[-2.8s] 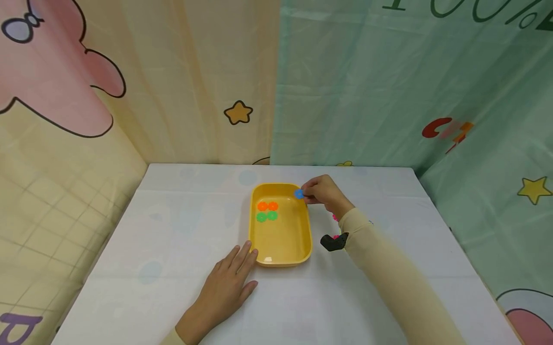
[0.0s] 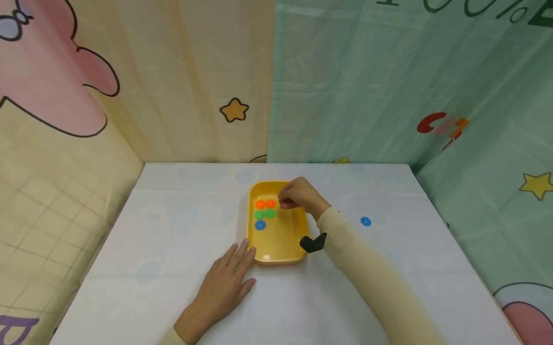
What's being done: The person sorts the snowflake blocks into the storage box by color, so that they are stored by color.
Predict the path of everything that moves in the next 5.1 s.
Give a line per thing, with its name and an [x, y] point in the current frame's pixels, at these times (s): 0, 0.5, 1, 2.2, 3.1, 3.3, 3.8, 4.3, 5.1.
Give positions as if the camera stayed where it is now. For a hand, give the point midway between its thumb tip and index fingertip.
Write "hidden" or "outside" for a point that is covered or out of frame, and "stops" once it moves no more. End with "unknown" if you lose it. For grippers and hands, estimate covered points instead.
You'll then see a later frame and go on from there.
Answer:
blue snowflake block: [365, 221] hidden hidden [366, 222] [361, 220] [355, 215] [336, 203] [317, 196] [288, 202]
right hand: [276, 197] [312, 190] [343, 204] [366, 220] [361, 216] [354, 210] [337, 198] [318, 191] [289, 197]

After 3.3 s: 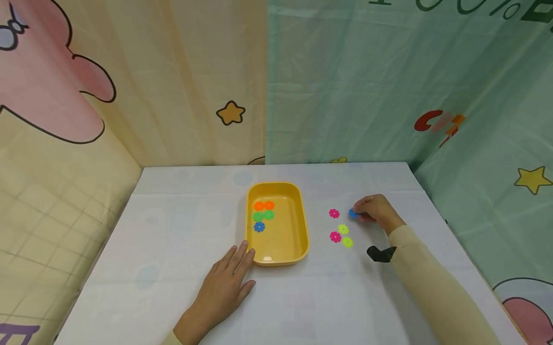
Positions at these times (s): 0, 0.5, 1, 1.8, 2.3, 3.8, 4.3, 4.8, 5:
blue snowflake block: [353, 214] [335, 202] [316, 196] [287, 202] [272, 213] [270, 225] stops
right hand: [353, 208] [336, 197] [316, 191] [287, 198] [273, 209] [272, 221] [272, 204] [307, 192] [322, 195]

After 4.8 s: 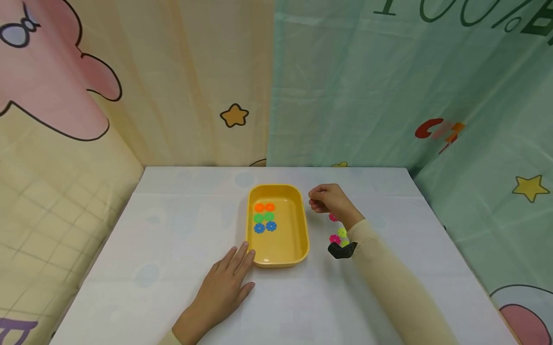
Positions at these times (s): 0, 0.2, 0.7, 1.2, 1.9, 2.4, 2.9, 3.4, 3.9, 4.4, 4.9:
pink snowflake block: [334, 218] [334, 218] [334, 218] [333, 218] [331, 219] [323, 213] [306, 206] [291, 209] [272, 220] [263, 232] [259, 239]
right hand: [308, 195] [322, 199] [336, 207] [332, 217] [330, 220] [324, 208] [307, 201] [291, 204] [272, 216] [263, 229] [260, 236]

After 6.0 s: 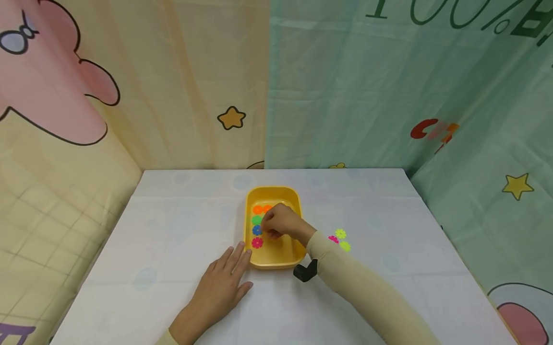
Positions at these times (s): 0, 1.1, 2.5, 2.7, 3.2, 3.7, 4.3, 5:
pink snowflake block: [333, 240] [333, 240] [333, 241] [331, 242] [320, 230] [307, 214] [280, 218] [269, 237]
left hand: [248, 270] [235, 260] [229, 259] stops
right hand: [259, 230] [332, 219] [331, 244] [330, 244] [320, 226] [308, 211] [279, 215] [270, 236]

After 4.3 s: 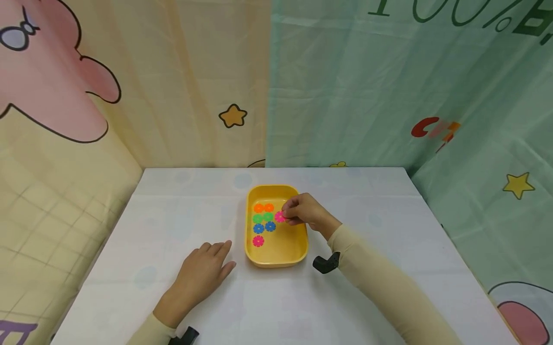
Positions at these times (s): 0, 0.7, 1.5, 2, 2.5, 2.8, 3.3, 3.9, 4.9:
pink snowflake block: [281, 217] [270, 235] stops
right hand: [280, 214] [271, 234] [271, 236] [290, 209] [330, 213] [339, 221] [340, 230] [337, 234] [335, 240]

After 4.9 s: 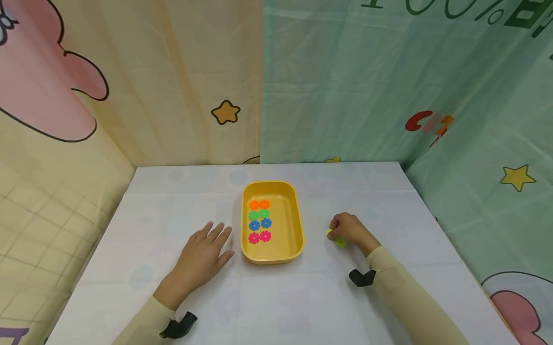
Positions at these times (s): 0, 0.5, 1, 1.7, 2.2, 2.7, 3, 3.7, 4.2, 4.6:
neon yellow snowflake block: [329, 232] [328, 233] [313, 205] [289, 201] [276, 212] [262, 231] [259, 242] [255, 250] stops
right hand: [330, 235] [327, 230] [316, 202] [292, 199] [277, 209] [262, 228] [260, 239] [257, 247] [260, 238] [277, 219]

